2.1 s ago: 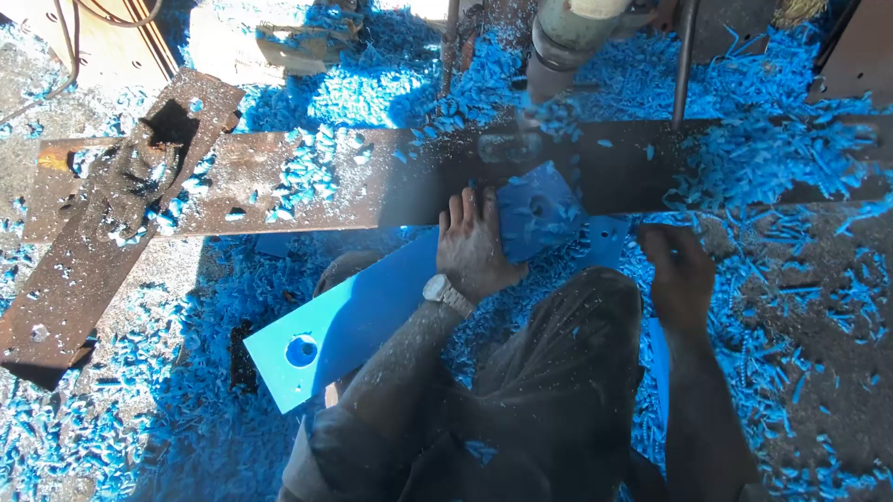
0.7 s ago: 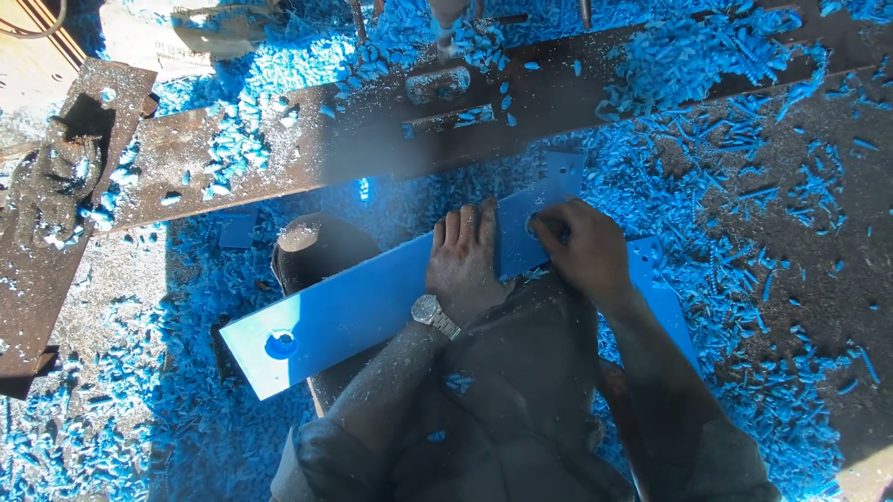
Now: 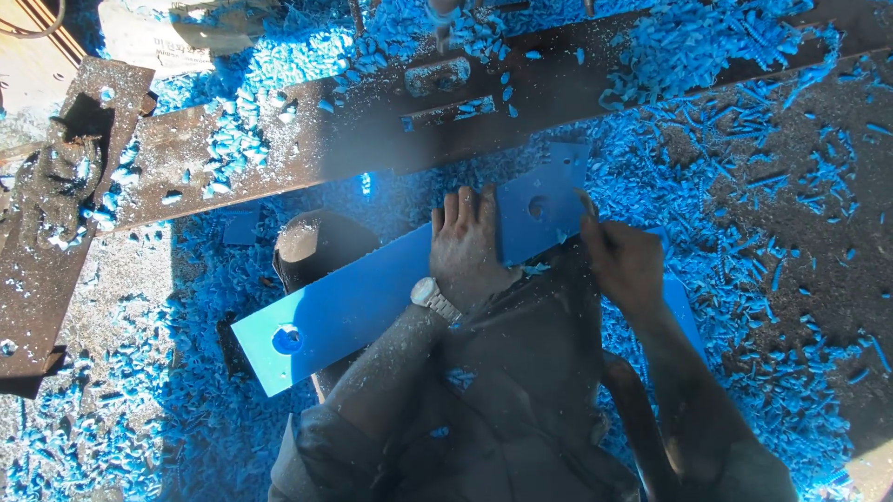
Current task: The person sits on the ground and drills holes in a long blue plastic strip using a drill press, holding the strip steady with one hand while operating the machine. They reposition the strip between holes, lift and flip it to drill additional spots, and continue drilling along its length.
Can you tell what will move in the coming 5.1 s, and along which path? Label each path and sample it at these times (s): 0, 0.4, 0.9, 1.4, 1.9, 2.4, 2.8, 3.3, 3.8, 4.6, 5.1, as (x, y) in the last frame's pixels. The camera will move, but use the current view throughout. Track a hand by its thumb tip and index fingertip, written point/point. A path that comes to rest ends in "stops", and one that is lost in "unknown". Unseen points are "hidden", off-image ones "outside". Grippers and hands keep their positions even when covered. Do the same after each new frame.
blue plastic strip with two large holes: (412, 276) (740, 188) outside outside outside outside outside outside hidden hidden hidden
blue plastic strip with small pilot holes: hidden hidden hidden (852, 397) (852, 397) (852, 397) (852, 397) (852, 397) (727, 378) outside (711, 366)
left hand: (512, 272)/(484, 183) (819, 227)/(793, 59) (845, 481)/(852, 420) (716, 479)/(714, 442) (688, 460)/(688, 428) (690, 455)/(685, 423) (689, 457)/(686, 425) (672, 446)/(663, 415) (648, 464)/(631, 431) (819, 412)/(765, 372) (645, 374)/(619, 313)
right hand: (585, 224)/(595, 250) (656, 287)/(625, 257) (780, 475)/(776, 464) outside outside outside outside (671, 465)/(708, 464) (655, 450)/(715, 426) (720, 451)/(725, 420) (665, 329)/(650, 307)

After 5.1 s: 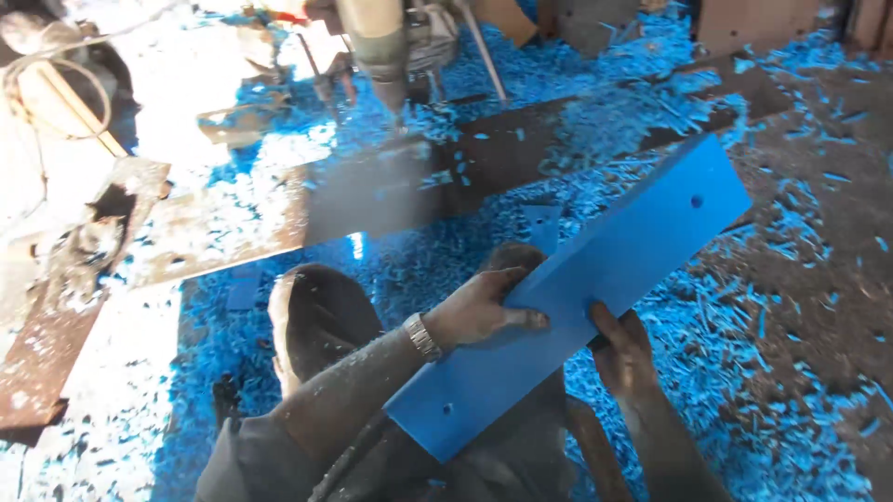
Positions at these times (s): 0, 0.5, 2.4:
blue plastic strip with small pilot holes: (572, 296) (432, 271) (383, 234)
drill press feed lever: (483, 50) (483, 50) (612, 15)
left hand: (544, 322)/(540, 282) (469, 268)/(446, 227) (464, 207)/(426, 151)
right hand: (596, 314)/(589, 298) (489, 274)/(480, 274) (680, 89)/(685, 74)

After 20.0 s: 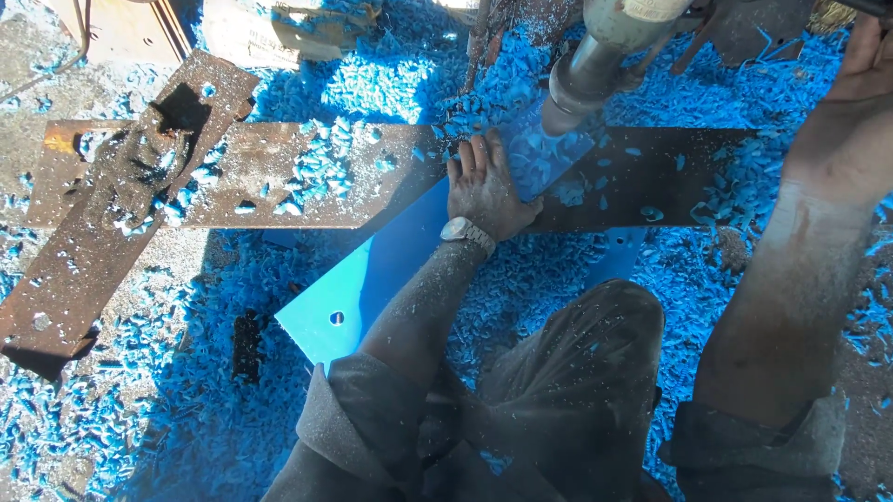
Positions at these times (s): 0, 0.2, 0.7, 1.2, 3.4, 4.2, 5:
blue plastic strip with small pilot holes: (435, 234) (437, 233) (435, 239) (433, 239) (438, 240) (435, 279) (463, 246)
drill press feed lever: (865, 7) (873, 9) (864, 15) hidden hidden (720, 64) (720, 64)
left hand: (536, 208)/(484, 132) (534, 208)/(484, 132) (534, 209)/(484, 133) (534, 208)/(482, 134) (539, 206)/(489, 137) (536, 265)/(551, 212) (545, 272)/(479, 153)
right hand: outside outside outside/(889, 34) unknown

